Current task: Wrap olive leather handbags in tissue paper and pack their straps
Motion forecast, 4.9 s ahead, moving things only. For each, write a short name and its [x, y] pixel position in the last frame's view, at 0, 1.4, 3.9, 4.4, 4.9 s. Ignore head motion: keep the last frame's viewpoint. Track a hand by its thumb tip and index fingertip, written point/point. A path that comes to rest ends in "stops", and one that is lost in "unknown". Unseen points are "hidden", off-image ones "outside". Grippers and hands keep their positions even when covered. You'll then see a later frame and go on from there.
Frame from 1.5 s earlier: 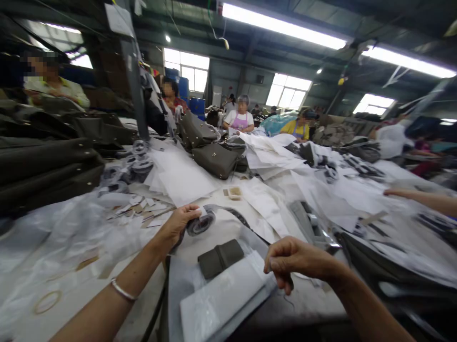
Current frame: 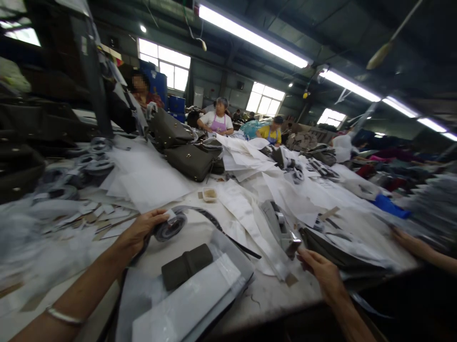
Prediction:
coiled strap in clear wrap: hidden [182, 234] [310, 200] stops
tissue-wrapped olive handbag: [187, 280] [187, 280] [343, 236] [342, 233] [339, 220]
tissue-wrapped olive handbag: [343, 242] [343, 242] [343, 242] [364, 262] [351, 257]
right hand: [298, 252]/[297, 253] [173, 220]/[166, 216] [375, 233]/[382, 238] [368, 233]/[370, 239] [360, 223]/[361, 229]

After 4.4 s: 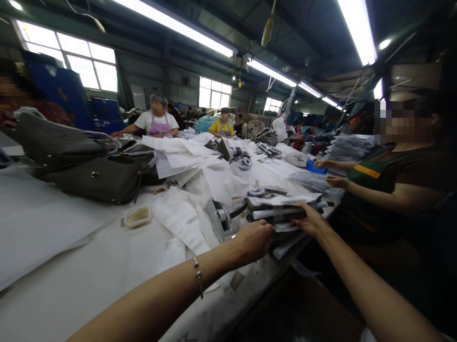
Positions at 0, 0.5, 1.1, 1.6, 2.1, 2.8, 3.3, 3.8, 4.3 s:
tissue-wrapped olive handbag: [277, 210] [273, 198] stops
tissue-wrapped olive handbag: [287, 238] [285, 233] [286, 227] [286, 226] [284, 226] [286, 227] [288, 229] stops
left hand: [270, 240]/[276, 235] [282, 231]/[282, 225] [284, 250]/[286, 230] [265, 238]/[271, 225] [272, 238]/[271, 231] [277, 234]/[276, 236] [275, 249]/[275, 247] [274, 252]/[273, 243] [276, 249]/[275, 241]
right hand: [294, 203]/[297, 208] [289, 196]/[291, 200] [304, 274]/[292, 256] [285, 244]/[281, 249] [279, 234]/[278, 238] [284, 235]/[278, 237] [289, 249]/[290, 258] [267, 220]/[268, 225] [265, 225]/[266, 226]

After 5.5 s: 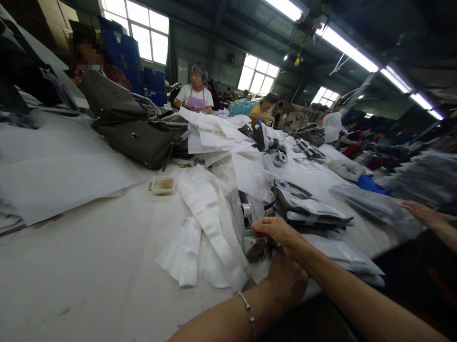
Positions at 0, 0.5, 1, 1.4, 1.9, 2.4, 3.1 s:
tissue-wrapped olive handbag: [327, 256] [327, 255] [326, 254] [322, 252] [308, 248] [310, 249] [319, 249]
right hand: [251, 224]/[256, 230] [263, 251]/[266, 257] [279, 255]/[285, 260] [307, 236]/[305, 239] unknown

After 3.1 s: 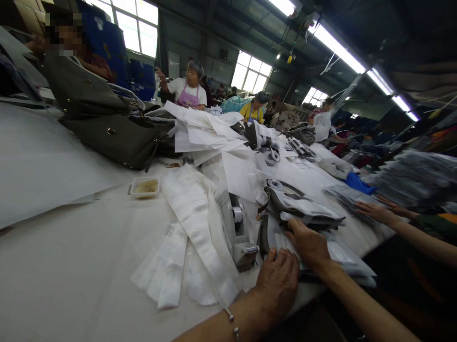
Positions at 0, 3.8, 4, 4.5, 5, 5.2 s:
olive handbag with gold clasp: [116, 138] [128, 252] [91, 312] [47, 329] [68, 308] [59, 319]
left hand: [296, 273]/[296, 256] outside outside outside outside outside
right hand: [293, 230]/[291, 230] [87, 265]/[121, 259] [73, 321]/[130, 279] outside outside outside

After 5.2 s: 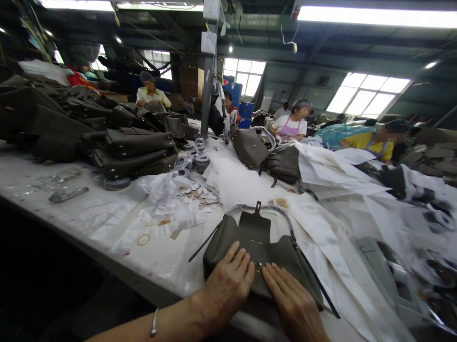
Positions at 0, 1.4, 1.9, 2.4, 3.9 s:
olive handbag with gold clasp: [257, 258] [242, 249] [248, 253] [252, 263] [257, 266]
white tissue paper sheet: hidden [236, 179] [242, 182] [266, 258] [260, 257]
left hand: [250, 277]/[255, 264] [256, 266]/[255, 264] [261, 274]/[263, 267] [263, 308]/[266, 278] [262, 275]/[269, 270]
right hand: [285, 290]/[263, 269] [220, 205]/[226, 186] [247, 178]/[248, 180] [315, 261]/[295, 265] [258, 298]/[250, 276]

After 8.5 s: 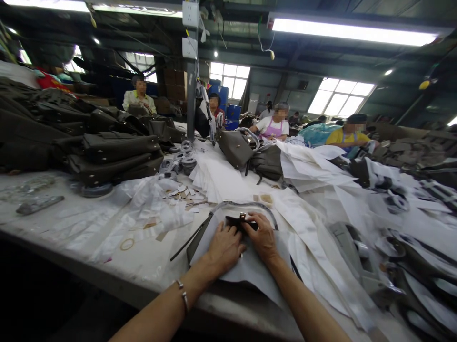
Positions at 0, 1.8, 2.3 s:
olive handbag with gold clasp: [239, 252] [235, 235] [237, 235]
right hand: [245, 223]/[246, 222] [243, 223]/[251, 230] [243, 225]/[251, 205]

